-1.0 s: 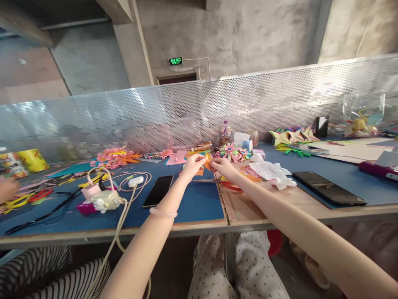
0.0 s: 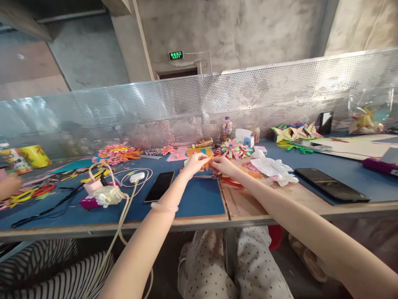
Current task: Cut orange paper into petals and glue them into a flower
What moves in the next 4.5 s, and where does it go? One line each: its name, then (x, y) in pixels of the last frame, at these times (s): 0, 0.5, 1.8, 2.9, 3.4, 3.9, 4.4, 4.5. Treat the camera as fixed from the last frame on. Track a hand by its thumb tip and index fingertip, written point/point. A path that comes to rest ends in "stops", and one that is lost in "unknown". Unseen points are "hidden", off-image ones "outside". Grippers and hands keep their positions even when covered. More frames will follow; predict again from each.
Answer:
right hand: (210, 164)/(211, 168) (212, 162)/(212, 165) (213, 158)/(214, 160) (214, 161)/(214, 163) stops

